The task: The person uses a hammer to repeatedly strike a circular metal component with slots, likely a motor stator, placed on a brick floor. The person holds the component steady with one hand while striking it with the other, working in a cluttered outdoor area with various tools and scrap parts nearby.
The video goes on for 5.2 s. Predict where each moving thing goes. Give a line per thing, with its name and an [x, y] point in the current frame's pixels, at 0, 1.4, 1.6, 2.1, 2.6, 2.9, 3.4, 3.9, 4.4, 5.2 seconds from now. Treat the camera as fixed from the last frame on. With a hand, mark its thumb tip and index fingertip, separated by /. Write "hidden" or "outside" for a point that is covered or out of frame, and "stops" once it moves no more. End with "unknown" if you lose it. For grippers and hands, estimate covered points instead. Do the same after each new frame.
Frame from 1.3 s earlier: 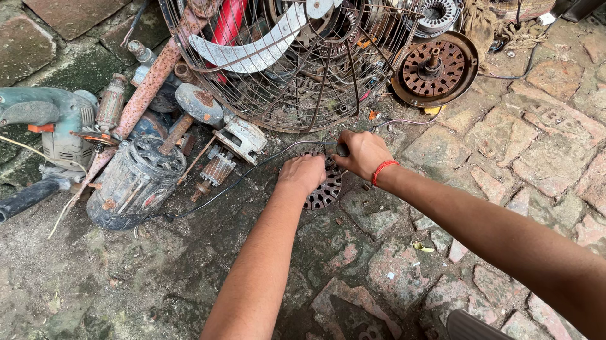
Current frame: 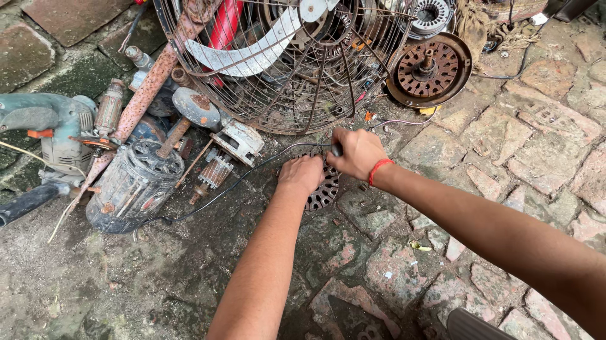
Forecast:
rusty slotted round motor stator with shaft: [317, 183] [299, 169] [295, 181] [298, 182] [302, 178] [302, 166] [303, 174] [314, 181] [314, 188] [316, 199]
dark slim metal hand tool: [336, 150] [363, 130] [338, 138] [317, 150] [316, 167] [316, 173] [333, 158] [318, 167] [316, 173] [322, 163]
left hand: [318, 175]/[314, 171] [302, 202]/[299, 205] [306, 222]/[298, 223] [278, 204]/[277, 174] [277, 185]/[279, 195] [277, 180]/[286, 160] [276, 198]/[291, 176] [276, 195]/[300, 181] [288, 187]/[295, 174] [295, 182]/[293, 169]
right hand: [330, 154]/[340, 146] [349, 146]/[361, 144] [329, 155]/[340, 156] [314, 180]/[318, 166] [324, 185]/[326, 177] [322, 181]/[325, 168] [319, 173]/[319, 152] [319, 185]/[322, 173] [320, 189]/[327, 180] [313, 182]/[318, 172]

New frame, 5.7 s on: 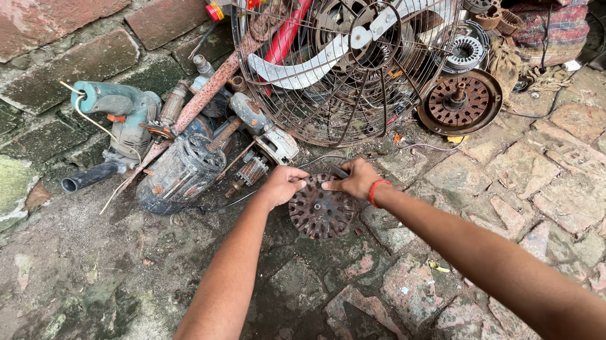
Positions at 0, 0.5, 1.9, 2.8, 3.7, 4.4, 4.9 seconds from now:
rusty slotted round motor stator with shaft: [320, 206] [320, 202] [339, 200] [335, 202] [336, 198] stops
dark slim metal hand tool: [339, 172] [330, 164] [352, 169] [348, 168] [353, 167] [336, 171] [333, 172]
left hand: [304, 185]/[308, 177] [301, 185]/[303, 175] [313, 177]/[318, 175] [312, 180]/[316, 178] [316, 185]/[318, 168] [321, 180]/[322, 166] [320, 180]/[322, 166]
right hand: [325, 188]/[335, 185] [317, 179]/[330, 178] [343, 182]/[353, 183] [336, 182]/[350, 180] [341, 180]/[352, 177] [338, 179]/[337, 171] [337, 181]/[334, 176]

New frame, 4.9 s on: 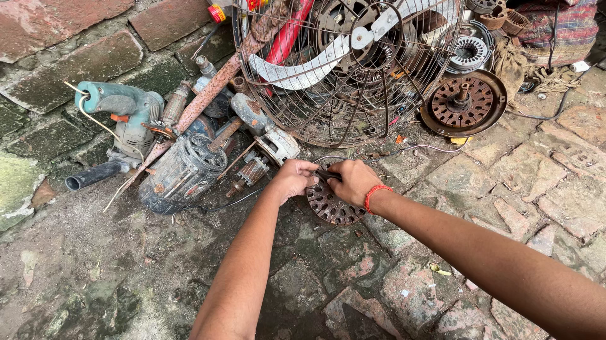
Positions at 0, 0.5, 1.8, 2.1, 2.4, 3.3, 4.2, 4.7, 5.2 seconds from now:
rusty slotted round motor stator with shaft: [336, 197] [337, 198] [340, 193] [339, 187] [339, 192] [334, 200] [333, 187] [326, 189] [325, 191]
dark slim metal hand tool: [329, 174] [328, 173] [324, 169] [332, 154] [340, 157] [362, 165] [358, 174] [367, 180] [353, 185]
left hand: [317, 182]/[319, 168] [317, 182]/[318, 168] [319, 178]/[316, 167] [317, 178]/[317, 166] [318, 180]/[318, 167] [342, 174]/[343, 166] [346, 214]/[338, 156] [326, 221]/[332, 156] [326, 223]/[331, 158]
right hand: [332, 182]/[330, 177] [330, 181]/[329, 177] [327, 170]/[323, 150] [340, 158]/[339, 155] [347, 165]/[347, 159] [355, 185]/[365, 180] [350, 186]/[360, 190] [369, 189]/[364, 181] [356, 195]/[349, 183]

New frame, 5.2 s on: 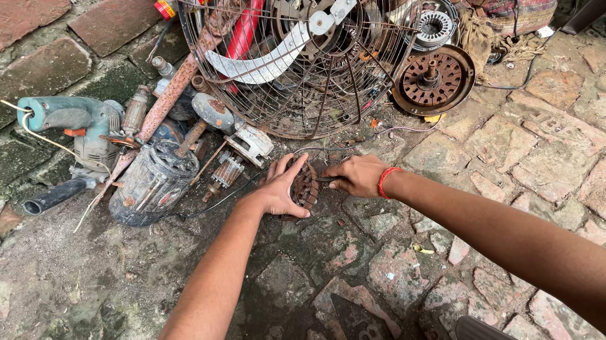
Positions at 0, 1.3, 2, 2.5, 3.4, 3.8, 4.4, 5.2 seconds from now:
rusty slotted round motor stator with shaft: [301, 187] [307, 183] [312, 183] [313, 188] [321, 187] [321, 190] [320, 198] [324, 196]
dark slim metal hand tool: [329, 178] hidden [335, 162] [337, 161] [346, 165] [344, 164] stops
left hand: [305, 220]/[304, 152] [305, 217]/[316, 154] [321, 213]/[311, 149] [308, 222]/[314, 151] [334, 191]/[313, 152] [329, 181]/[308, 159] [321, 168]/[301, 162] [310, 163]/[303, 165]
right hand: [333, 188]/[325, 176] [347, 216]/[346, 208] [322, 174]/[330, 178] [328, 173]/[334, 177] [341, 182]/[339, 176] [340, 179]/[338, 172] [333, 182]/[329, 164] [333, 177]/[344, 174]

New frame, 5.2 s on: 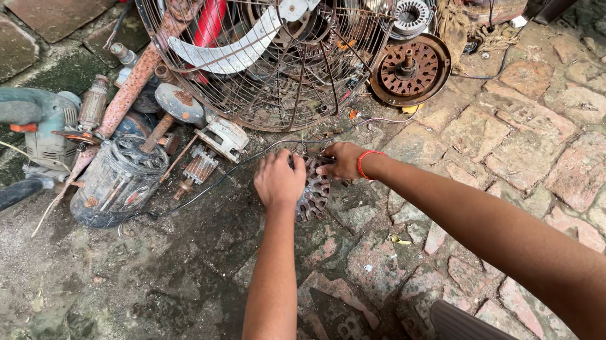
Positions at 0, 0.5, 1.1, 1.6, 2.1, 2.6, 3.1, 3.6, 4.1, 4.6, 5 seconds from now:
rusty slotted round motor stator with shaft: [310, 190] [324, 190] [332, 195] [330, 195] [329, 196] [327, 195] [324, 192] [324, 191] [329, 193] stops
dark slim metal hand tool: [326, 159] [350, 148] [353, 157] [355, 160] [353, 159] [349, 162] [342, 164] [345, 156] [345, 163] [342, 168] [340, 170]
left hand: [294, 156]/[287, 159] [316, 155]/[307, 157] [324, 163]/[319, 156] [327, 161]/[320, 151] [325, 162]/[320, 154] [322, 161]/[319, 154] [322, 159]/[318, 156] [315, 159]/[310, 148] [319, 161]/[310, 150] [317, 160]/[307, 149] [321, 162]/[310, 154]
right hand: [318, 171]/[329, 167] [358, 157]/[348, 151] [362, 166]/[352, 158] [364, 168]/[354, 159] [363, 166]/[355, 159] [360, 167]/[353, 161] [357, 164]/[353, 157] [348, 164]/[355, 166] [345, 157]/[350, 170] [341, 160]/[347, 174] [336, 159]/[344, 173]

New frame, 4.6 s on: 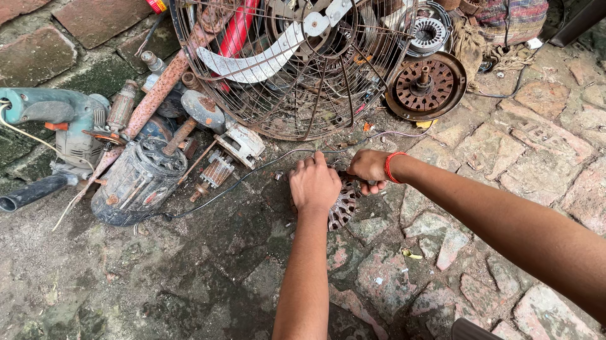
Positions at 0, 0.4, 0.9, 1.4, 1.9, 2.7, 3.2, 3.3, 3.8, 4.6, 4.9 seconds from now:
dark slim metal hand tool: [349, 177] [347, 179] [343, 174] [353, 175] [364, 164] [351, 176] [348, 177] [350, 176] [342, 164] [353, 174] [347, 175]
left hand: [324, 168]/[316, 157] [328, 170]/[318, 162] [330, 171]/[321, 162] [331, 172]/[324, 163] [332, 169]/[324, 156] [331, 170]/[324, 160] [331, 174]/[326, 159] [333, 170]/[328, 158] [333, 173]/[330, 159] [324, 171]/[322, 161] [327, 170]/[323, 161]
right hand: [348, 169]/[354, 183] [343, 168]/[351, 182] [338, 169]/[352, 183] [348, 171]/[355, 180] [367, 160]/[379, 168] [351, 168]/[361, 179] [347, 171]/[357, 182] [349, 170]/[357, 180] [354, 179]/[360, 185] stops

